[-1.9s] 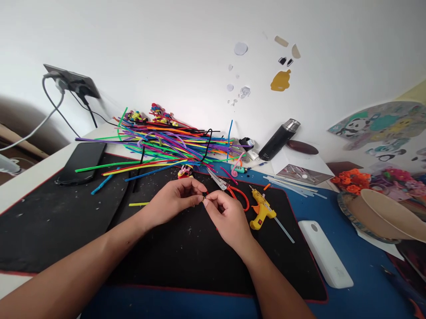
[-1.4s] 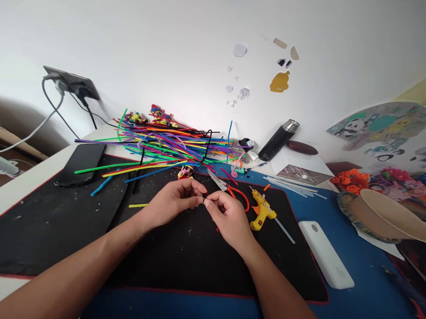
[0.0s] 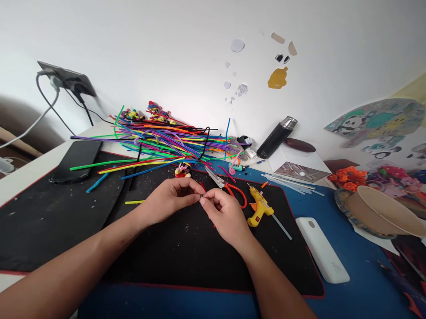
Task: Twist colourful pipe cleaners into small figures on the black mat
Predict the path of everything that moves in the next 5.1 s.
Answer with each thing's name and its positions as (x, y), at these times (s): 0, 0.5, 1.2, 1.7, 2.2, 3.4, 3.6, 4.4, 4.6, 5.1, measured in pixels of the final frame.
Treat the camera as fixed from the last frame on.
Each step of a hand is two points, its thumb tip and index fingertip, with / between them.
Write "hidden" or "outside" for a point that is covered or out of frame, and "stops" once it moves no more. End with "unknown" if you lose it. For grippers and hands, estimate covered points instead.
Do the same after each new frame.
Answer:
left hand: (204, 198)/(204, 195) (204, 199)/(205, 196) (204, 200)/(202, 199) (204, 201)/(204, 199) (204, 200)/(203, 199) (206, 200)/(204, 195) (205, 200)/(204, 195) (206, 196)/(197, 203) stops

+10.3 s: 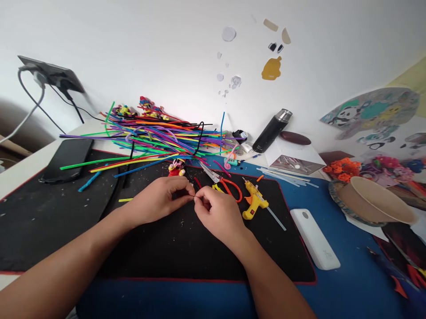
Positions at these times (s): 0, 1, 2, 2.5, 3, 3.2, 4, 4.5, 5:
small yellow and black pipe cleaner piece: (194, 198) (193, 194) (195, 190) (198, 188) stops
left hand: (192, 196)/(193, 199) (195, 195)/(190, 196) (197, 190)/(192, 192) (200, 186)/(196, 190) (201, 185)/(197, 190) (200, 185)/(197, 190) (201, 187)/(198, 189) (200, 186)/(197, 186) (201, 190)/(198, 190)
right hand: (198, 200)/(196, 203) (198, 195)/(195, 200) (200, 193)/(196, 195) (200, 190)/(197, 194) (199, 188)/(198, 193) stops

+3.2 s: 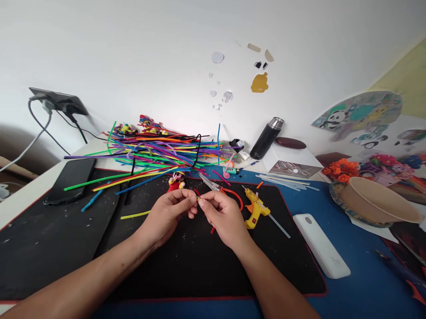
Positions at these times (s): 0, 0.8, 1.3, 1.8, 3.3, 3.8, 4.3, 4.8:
left hand: (200, 197)/(197, 202) (200, 199)/(199, 201) (199, 198)/(197, 198) (201, 202)/(198, 202) (198, 205)/(195, 208) stops

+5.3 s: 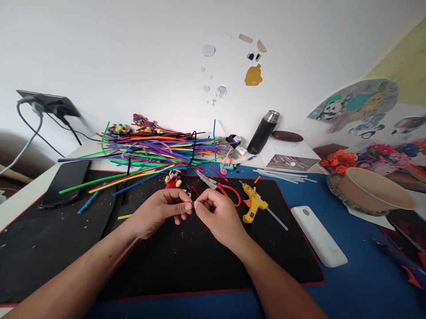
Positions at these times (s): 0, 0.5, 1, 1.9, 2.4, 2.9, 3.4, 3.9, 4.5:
right hand: (196, 204)/(198, 208) (194, 201)/(194, 207) (196, 200)/(192, 207) (197, 200)/(193, 208) (196, 199)/(192, 205) (196, 202)/(192, 210) (197, 198)/(192, 201) stops

